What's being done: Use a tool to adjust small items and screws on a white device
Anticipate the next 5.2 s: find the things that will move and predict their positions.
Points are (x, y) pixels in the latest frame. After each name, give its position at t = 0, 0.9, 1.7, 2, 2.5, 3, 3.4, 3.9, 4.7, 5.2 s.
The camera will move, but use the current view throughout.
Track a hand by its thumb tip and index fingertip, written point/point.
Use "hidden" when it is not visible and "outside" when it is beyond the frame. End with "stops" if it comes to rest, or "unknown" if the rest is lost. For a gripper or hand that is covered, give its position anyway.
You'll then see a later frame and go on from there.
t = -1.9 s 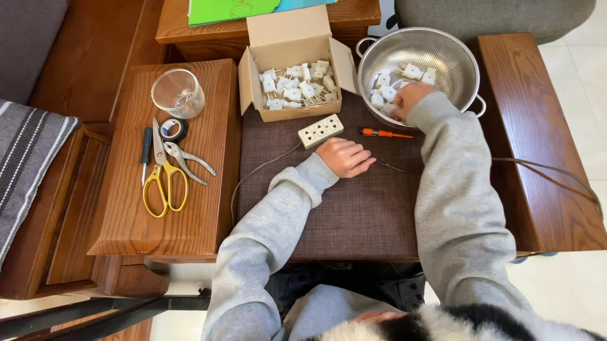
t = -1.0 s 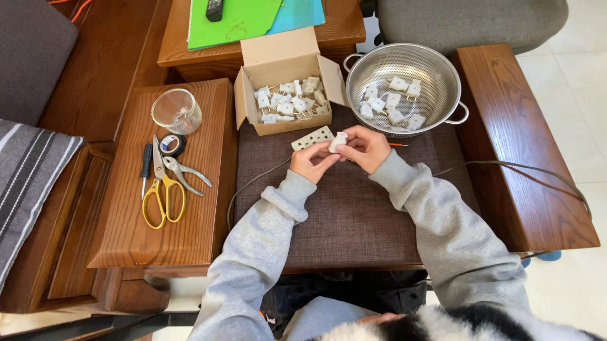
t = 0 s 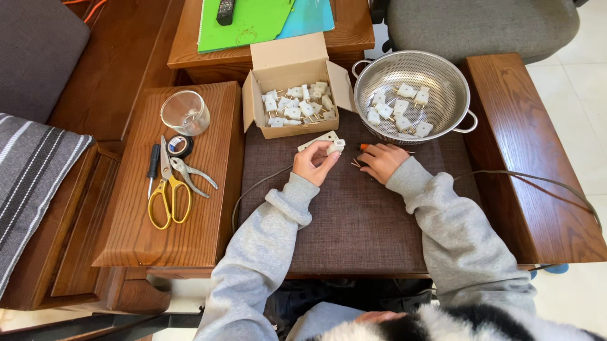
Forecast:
white two-pin plug: (336, 147) (340, 152) (334, 150) (327, 144) (322, 142) (318, 139) (317, 139) (316, 135) (322, 119) (320, 131)
orange screwdriver: (383, 149) (379, 148) (372, 147) (373, 127) (358, 137) (353, 142) (355, 141) (359, 137) (373, 131) (362, 136)
left hand: (338, 153)/(334, 145) (341, 157)/(339, 149) (339, 154)/(330, 147) (330, 149)/(324, 141) (328, 148)/(322, 135) (322, 146)/(317, 133) (323, 148)/(316, 135) (314, 143)/(312, 130) (315, 123)/(318, 118) (314, 136)/(318, 131)
right hand: (359, 170)/(363, 159) (372, 160)/(367, 142) (365, 149)/(361, 136) (391, 131)/(407, 135) (368, 144)/(368, 138) (370, 144)/(368, 141) (376, 143)/(373, 140) (374, 142)/(374, 135) (391, 134)/(388, 130) (379, 140)/(378, 138)

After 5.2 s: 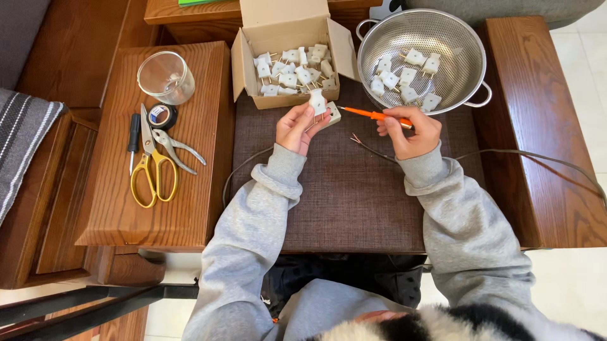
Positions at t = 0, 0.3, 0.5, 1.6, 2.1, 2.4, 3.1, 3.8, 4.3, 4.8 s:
white two-pin plug: (318, 101) (321, 109) (318, 110) (321, 113) (308, 113) (311, 109) (313, 112) (318, 114) (316, 111) (311, 105)
orange screwdriver: (377, 116) (380, 113) (381, 109) (379, 116) (358, 131) (356, 129) (354, 131) (365, 125) (370, 120) (369, 116)
left hand: (312, 108)/(316, 101) (325, 117)/(319, 97) (326, 118)/(316, 94) (322, 117)/(317, 96) (308, 109)/(307, 96) (310, 110)/(306, 92) (321, 114)/(317, 96) (326, 119)/(319, 101) (320, 115)/(314, 99) (308, 108)/(307, 92)
right hand: (384, 114)/(383, 112) (394, 113)/(388, 111) (390, 113)/(392, 107) (381, 120)/(381, 117) (361, 136)/(362, 133) (360, 134)/(360, 131) (355, 137)/(352, 127) (365, 128)/(368, 121) (369, 126)/(374, 119) (375, 124)/(374, 115)

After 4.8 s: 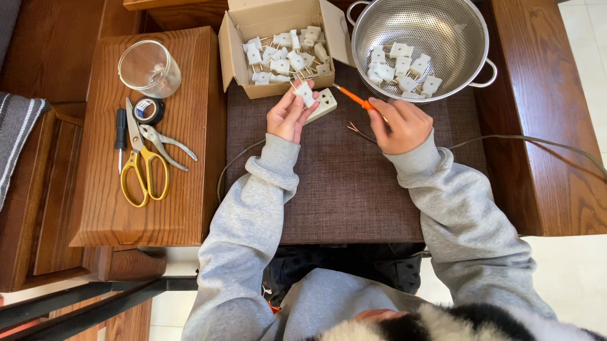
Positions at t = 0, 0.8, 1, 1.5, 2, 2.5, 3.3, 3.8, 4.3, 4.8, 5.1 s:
white two-pin plug: (304, 93) (320, 102) stops
orange screwdriver: (365, 104) (362, 113) stops
left hand: (301, 97)/(300, 79) (314, 105)/(316, 97) (316, 106)/(316, 98) stops
right hand: (372, 112)/(371, 102) (369, 112)/(371, 109) (364, 117)/(367, 112) (366, 114)/(366, 115) (367, 112)/(365, 111) (362, 115)/(365, 111) (371, 112)/(367, 112) (363, 116)/(364, 110) (366, 115)/(367, 104) (369, 114)/(359, 110) (364, 118)/(358, 109)

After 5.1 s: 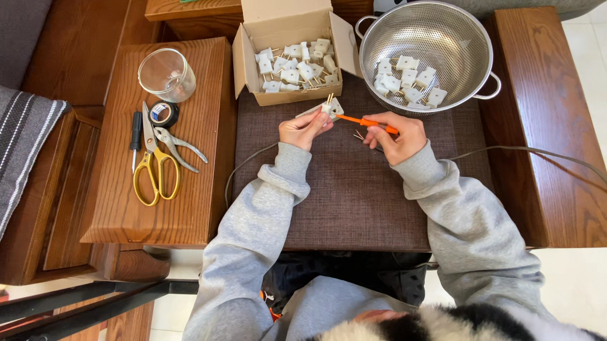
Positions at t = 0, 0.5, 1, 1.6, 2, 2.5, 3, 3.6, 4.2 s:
right hand: (370, 126)/(364, 117) (366, 131)/(360, 120) (367, 129)/(363, 120) (363, 131)/(360, 119) (373, 124)/(361, 127) (363, 130)/(359, 122) (367, 127)/(356, 115) (369, 126)/(363, 124) (360, 134)/(358, 121)

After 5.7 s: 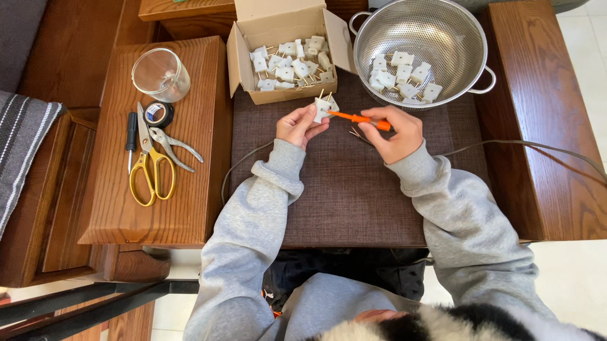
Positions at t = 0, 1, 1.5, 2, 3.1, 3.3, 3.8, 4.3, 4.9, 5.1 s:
white two-pin plug: (322, 109) (322, 106) (336, 112) (339, 116) (325, 104) (323, 107) (326, 108) (324, 109) (314, 107) (316, 107)
orange screwdriver: (359, 118) (357, 123) (356, 131) (359, 134) (362, 120) (362, 119) (361, 124) (357, 125) (364, 114) (364, 112)
left hand: (315, 106)/(318, 106) (320, 110)/(318, 105) (335, 120)/(332, 109) (339, 125)/(334, 114) (323, 112)/(322, 97) (318, 109)/(321, 97) (322, 113)/(322, 101) (322, 113)/(322, 103) (307, 104)/(314, 98) (309, 104)/(317, 98)
right hand: (359, 124)/(362, 114) (357, 127)/(356, 116) (357, 129)/(347, 139) (359, 136)/(359, 143) (368, 120)/(359, 121) (362, 123)/(359, 114) (363, 125)/(360, 129) (358, 130)/(359, 127) (365, 121)/(363, 108) (364, 120)/(364, 107)

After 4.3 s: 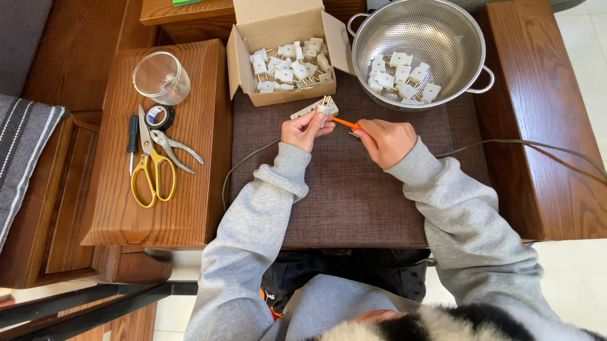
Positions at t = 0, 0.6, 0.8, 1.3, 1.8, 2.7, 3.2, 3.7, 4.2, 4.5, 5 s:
white two-pin plug: (323, 110) (314, 108) (316, 108) (321, 110) (320, 110) (319, 110) (378, 67) hidden hidden hidden hidden
orange screwdriver: (357, 126) (363, 115) (363, 113) (359, 122) (362, 119) (358, 121) (362, 136) hidden hidden hidden (364, 116)
white two-pin plug: (401, 60) (401, 60) (401, 60) (401, 60) (401, 60) (401, 60) (401, 60) (414, 54) (406, 52) (421, 30) (308, 84)
left hand: (322, 115)/(322, 104) (307, 105)/(314, 99) (309, 105)/(317, 100) (317, 109)/(321, 101) (318, 109)/(320, 102) (317, 110)/(317, 101) (385, 75)/(385, 62) (393, 67)/(422, 46) (390, 68)/(400, 72) (412, 39)/(421, 24) (307, 87)/(303, 76)
right hand: (357, 130)/(358, 128) (365, 122)/(362, 109) (363, 120)/(363, 108) (362, 123)/(359, 118) (365, 122)/(360, 114) (359, 124)/(355, 116) (354, 134)/(349, 128) (357, 137)/(363, 133) (358, 138)/(365, 137) (355, 136)/(358, 132) (364, 121)/(361, 111)

